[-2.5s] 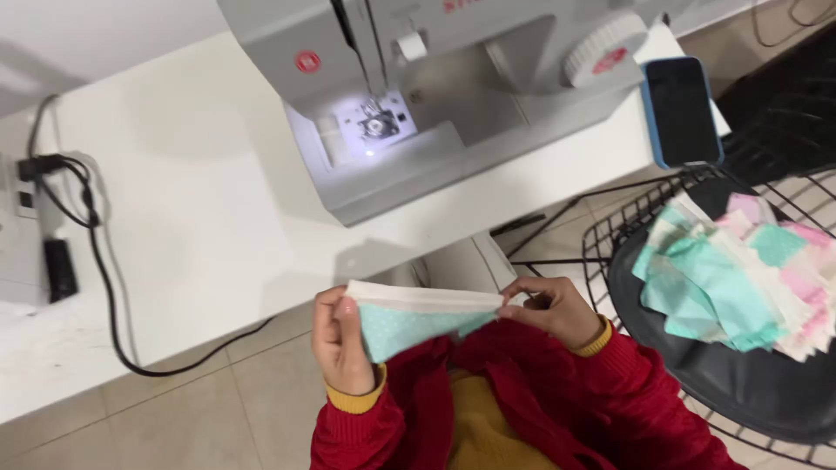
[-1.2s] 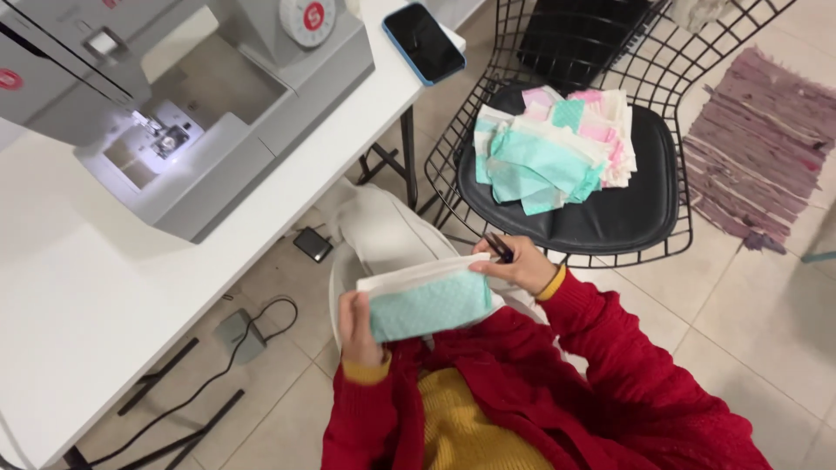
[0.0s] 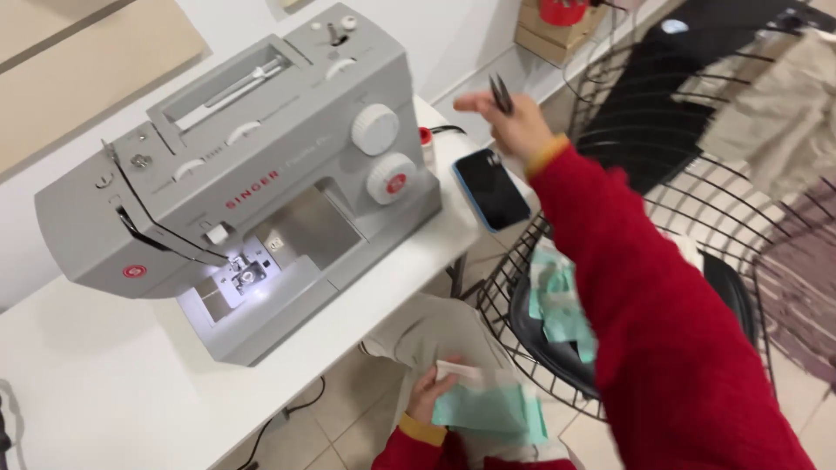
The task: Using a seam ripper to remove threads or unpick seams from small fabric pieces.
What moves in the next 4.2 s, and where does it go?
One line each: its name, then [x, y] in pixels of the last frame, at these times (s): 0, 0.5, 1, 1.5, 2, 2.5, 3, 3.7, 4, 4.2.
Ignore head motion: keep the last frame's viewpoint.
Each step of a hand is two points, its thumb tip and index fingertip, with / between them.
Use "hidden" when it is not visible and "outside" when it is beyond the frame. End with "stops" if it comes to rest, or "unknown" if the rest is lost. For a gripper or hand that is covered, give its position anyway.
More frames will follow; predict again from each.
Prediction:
black thread snips: [502, 95] [485, 194] [470, 285] [456, 367] [479, 348] [461, 404] [453, 410] [457, 403] [456, 412] [466, 415]
teal dotted fabric piece with white edge: [481, 402] [483, 384] [471, 375] [452, 399] [460, 380] [447, 380] [439, 384] [442, 390] [433, 396] [427, 378]
left hand: [451, 372]/[457, 355] [454, 367]/[460, 355] [448, 379]/[448, 355] [432, 392]/[435, 387] [444, 393]/[439, 390] [440, 409]/[436, 399] [435, 414]/[432, 405] [425, 412]/[424, 407] [416, 403]/[418, 399] [419, 404]/[423, 393]
right hand: [478, 110]/[460, 115] [414, 115]/[414, 128] unknown

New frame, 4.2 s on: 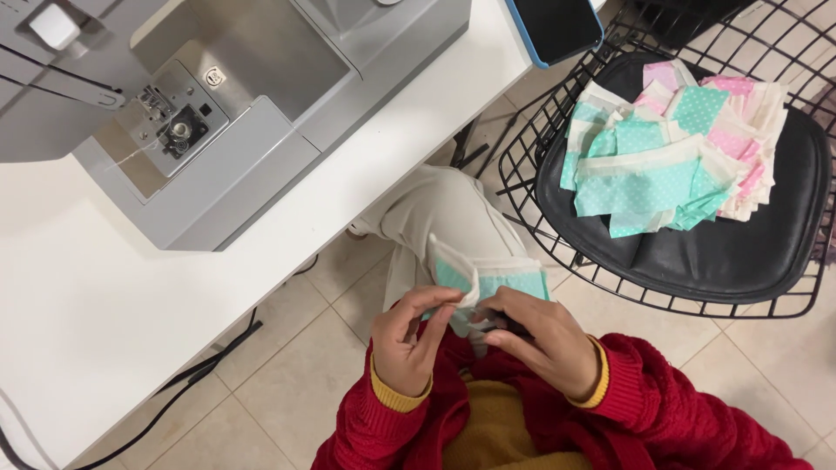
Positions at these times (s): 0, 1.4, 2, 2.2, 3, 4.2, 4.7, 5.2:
black thread snips: [502, 321] [504, 315] [504, 317] [505, 314] [561, 259] [487, 308] [481, 304] [481, 298]
teal dotted fabric piece with white edge: [457, 278] [480, 285] [480, 284] [482, 283] [471, 311] [477, 267] [478, 267] [470, 263]
left hand: [446, 307]/[452, 296] [466, 313]/[468, 303] [466, 315]/[469, 303] [468, 315]/[469, 302] [392, 334]/[392, 318] [446, 307]/[451, 294] stops
right hand: [487, 335]/[481, 311] [490, 319]/[479, 316] [490, 322]/[489, 325] [489, 318]/[494, 329] [517, 294]/[517, 275] [471, 326]/[487, 300] [471, 316]/[486, 304] [466, 310]/[482, 298]

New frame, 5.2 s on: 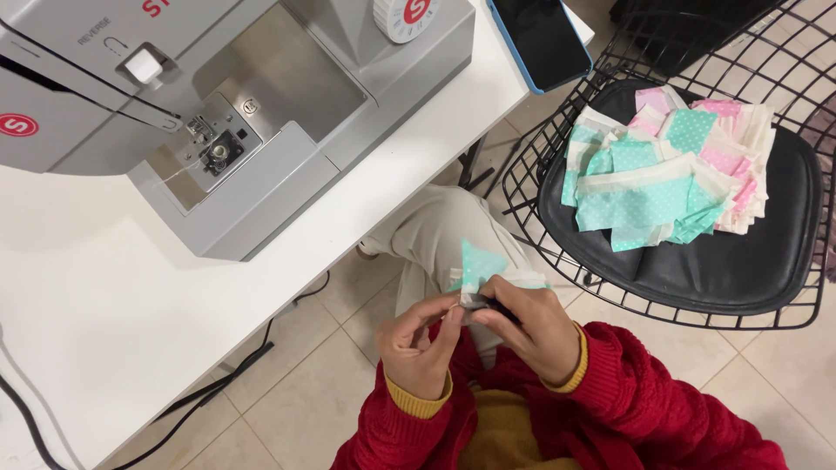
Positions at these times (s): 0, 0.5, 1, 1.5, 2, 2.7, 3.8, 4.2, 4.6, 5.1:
black thread snips: [489, 304] [489, 304] [482, 313] [486, 310] [510, 320] [596, 310] [639, 225] [584, 270] [544, 296] [545, 301]
teal dotted fabric piece with white edge: [478, 270] [469, 274] [476, 273] [481, 274] [488, 280] [521, 318] [527, 311] stops
teal dotted fabric piece with white edge: [635, 198] [635, 198] [635, 198] [635, 198] [635, 198] [635, 198] [603, 238] [524, 282] [510, 276] [505, 288]
left hand: [456, 312]/[459, 299] [443, 309]/[446, 302] [447, 310]/[452, 301] [458, 314]/[460, 300] [458, 312]/[463, 300] [472, 320]/[467, 314] [522, 254]/[509, 215] [517, 268]/[518, 262] [498, 281]/[502, 274] [493, 287]/[497, 278]
right hand: [475, 315]/[490, 304] [478, 312]/[488, 307] [471, 323]/[486, 316] [482, 318]/[494, 324] [496, 336]/[504, 317] [570, 306]/[584, 313] [602, 236]/[602, 224] [551, 285]/[556, 271] [530, 310]/[536, 287] [519, 311]/[527, 292]

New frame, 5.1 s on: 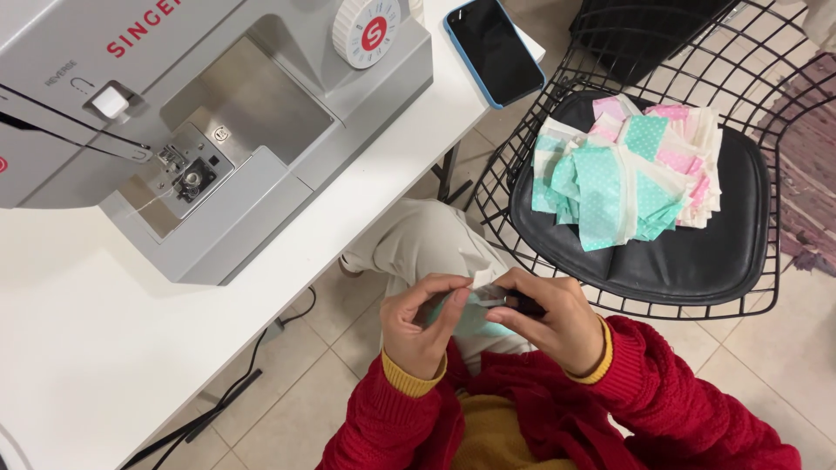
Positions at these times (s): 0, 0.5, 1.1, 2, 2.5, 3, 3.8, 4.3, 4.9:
black thread snips: [515, 302] [509, 301] [509, 304] [532, 304] [537, 246] [513, 274] [502, 305] [481, 304] [480, 304]
teal dotted fabric piece with white edge: [468, 291] [467, 291] [465, 288] [465, 302] [442, 297] [464, 296] [471, 276] [462, 273] [450, 276]
left hand: [462, 292]/[466, 283] [466, 293]/[468, 286] [471, 297]/[472, 287] [464, 300]/[464, 292] [365, 301]/[372, 294] [452, 288]/[445, 281] [442, 299]/[445, 290] [445, 304]/[426, 293] [449, 309]/[412, 308]
right hand: [490, 314]/[497, 294] [493, 315]/[500, 297] [489, 315]/[498, 302] [504, 325]/[512, 301] [506, 278]/[502, 263] [476, 302]/[478, 272] [484, 323]/[497, 288] [468, 324]/[485, 302] [467, 317]/[480, 305]

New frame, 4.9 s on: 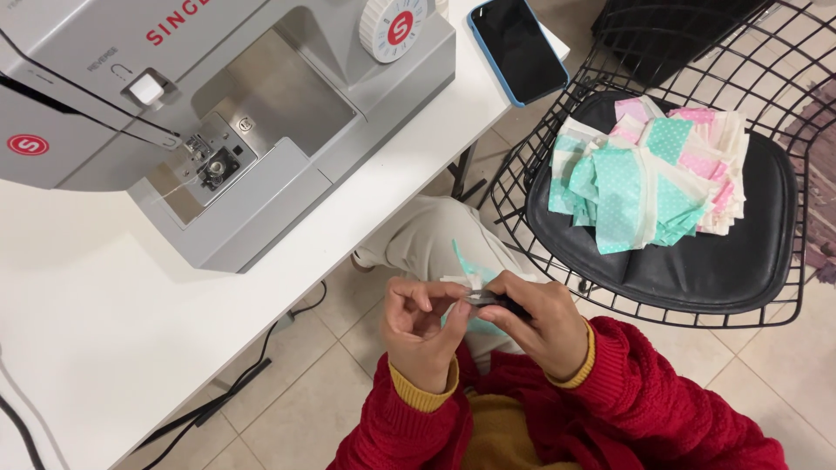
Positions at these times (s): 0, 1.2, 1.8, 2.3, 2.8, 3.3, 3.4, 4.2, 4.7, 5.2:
black thread snips: [494, 302] [495, 301] [495, 304] [498, 306] [499, 309] [517, 303] [534, 308] [657, 217] [639, 216] [567, 287]
teal dotted fabric piece with white edge: [469, 272] [477, 259] [479, 261] [478, 265] [483, 267] [486, 290] [484, 309] [505, 317] stops
teal dotted fabric piece with white edge: [623, 200] [623, 200] [623, 200] [623, 200] [623, 200] [623, 200] [623, 200] [623, 200] [596, 211] [506, 286]
left hand: [463, 306]/[426, 304] [448, 296]/[414, 299] [452, 297]/[420, 300] [454, 301]/[421, 303] [459, 308]/[424, 310] [476, 313]/[450, 298] [494, 322]/[465, 282] [410, 279]/[399, 268] [473, 270]/[461, 244] [508, 275]/[502, 268]
right hand: [481, 314]/[494, 302] [483, 310]/[493, 302] [482, 313]/[494, 305] [483, 316]/[494, 307] [490, 313]/[501, 320] [492, 324]/[492, 278] [505, 313]/[505, 294] [631, 215]/[644, 206] [606, 213]/[618, 219] [529, 301]/[532, 277]

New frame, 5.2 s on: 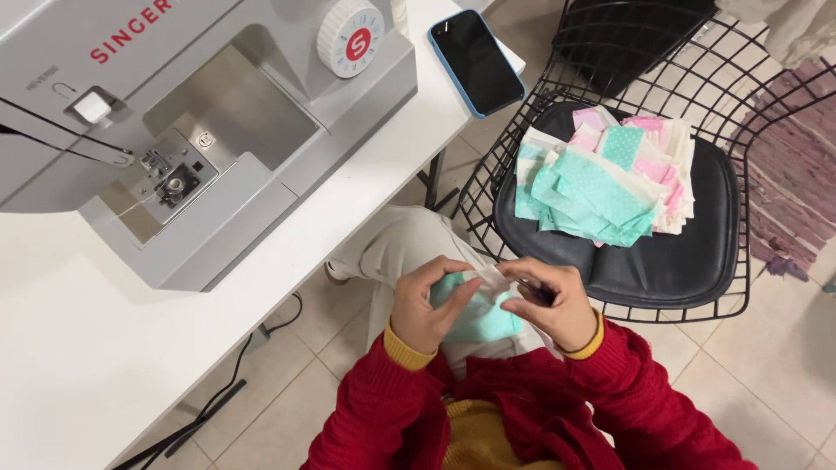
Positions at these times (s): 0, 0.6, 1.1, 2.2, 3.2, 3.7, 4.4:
black thread snips: [536, 291] [504, 308] [498, 308] [504, 303] [521, 304] [541, 250] [510, 269]
teal dotted fabric piece with white edge: [473, 292] [457, 298] [457, 297] [465, 290] [464, 300] [433, 288] [454, 288]
left hand: [476, 281]/[471, 275] [453, 289]/[459, 279] [456, 294]/[462, 285] [463, 298]/[465, 290] [457, 302]/[459, 295] [369, 304]/[359, 293] [441, 295]/[444, 288]
right hand: [500, 306]/[502, 282] [496, 308]/[497, 285] [476, 321]/[486, 297] [482, 313]/[490, 304] [491, 322]/[500, 298] [505, 284]/[506, 276] [475, 303]/[484, 268]

